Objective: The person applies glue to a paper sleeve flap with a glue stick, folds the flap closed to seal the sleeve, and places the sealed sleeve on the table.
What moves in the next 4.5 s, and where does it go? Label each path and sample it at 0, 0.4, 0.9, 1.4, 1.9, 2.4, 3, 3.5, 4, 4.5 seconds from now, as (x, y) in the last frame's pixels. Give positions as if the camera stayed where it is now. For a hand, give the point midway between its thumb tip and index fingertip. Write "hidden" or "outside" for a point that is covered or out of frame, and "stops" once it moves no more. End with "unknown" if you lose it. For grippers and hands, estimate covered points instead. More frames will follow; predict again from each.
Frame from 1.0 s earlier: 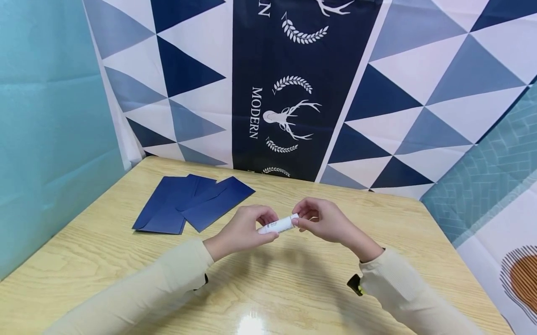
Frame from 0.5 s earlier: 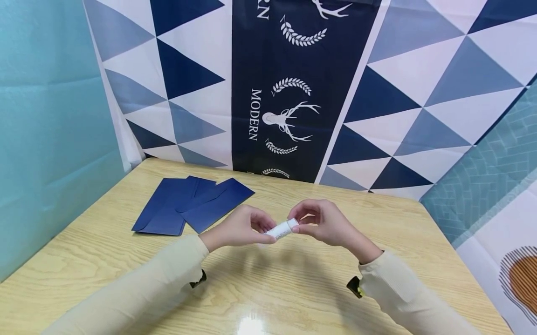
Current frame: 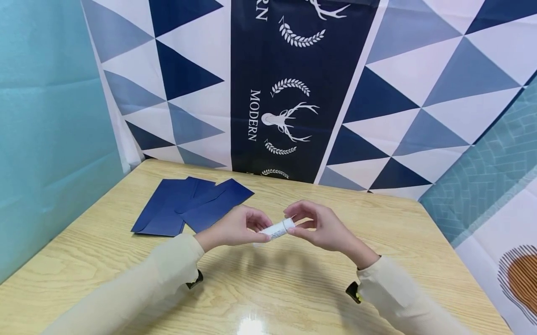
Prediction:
white glue stick: (277, 230) (277, 226) (272, 231) (270, 229) (270, 235) (271, 236) (278, 206) (272, 208) (270, 217) (271, 225)
left hand: (279, 235) (281, 232) (277, 233) (276, 233) (276, 236) (277, 237) (280, 207) (279, 204) (281, 212) (283, 221)
right hand: (296, 225) (298, 223) (295, 224) (293, 228) (293, 231) (290, 233) (292, 217) (297, 219) (349, 234) (349, 235)

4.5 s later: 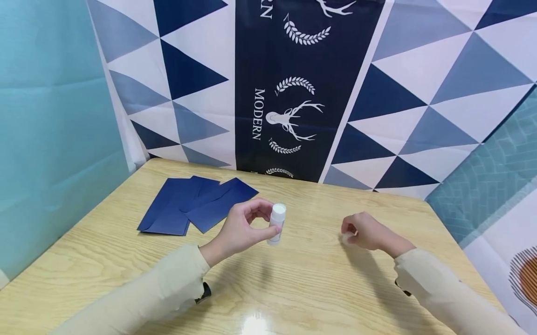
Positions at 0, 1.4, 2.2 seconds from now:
white glue stick: (276, 224) (275, 235) (267, 211)
translucent glue stick cap: (347, 238) (283, 218) (270, 196)
left hand: (288, 220) (290, 227) (281, 206)
right hand: (355, 235) (294, 215) (300, 204)

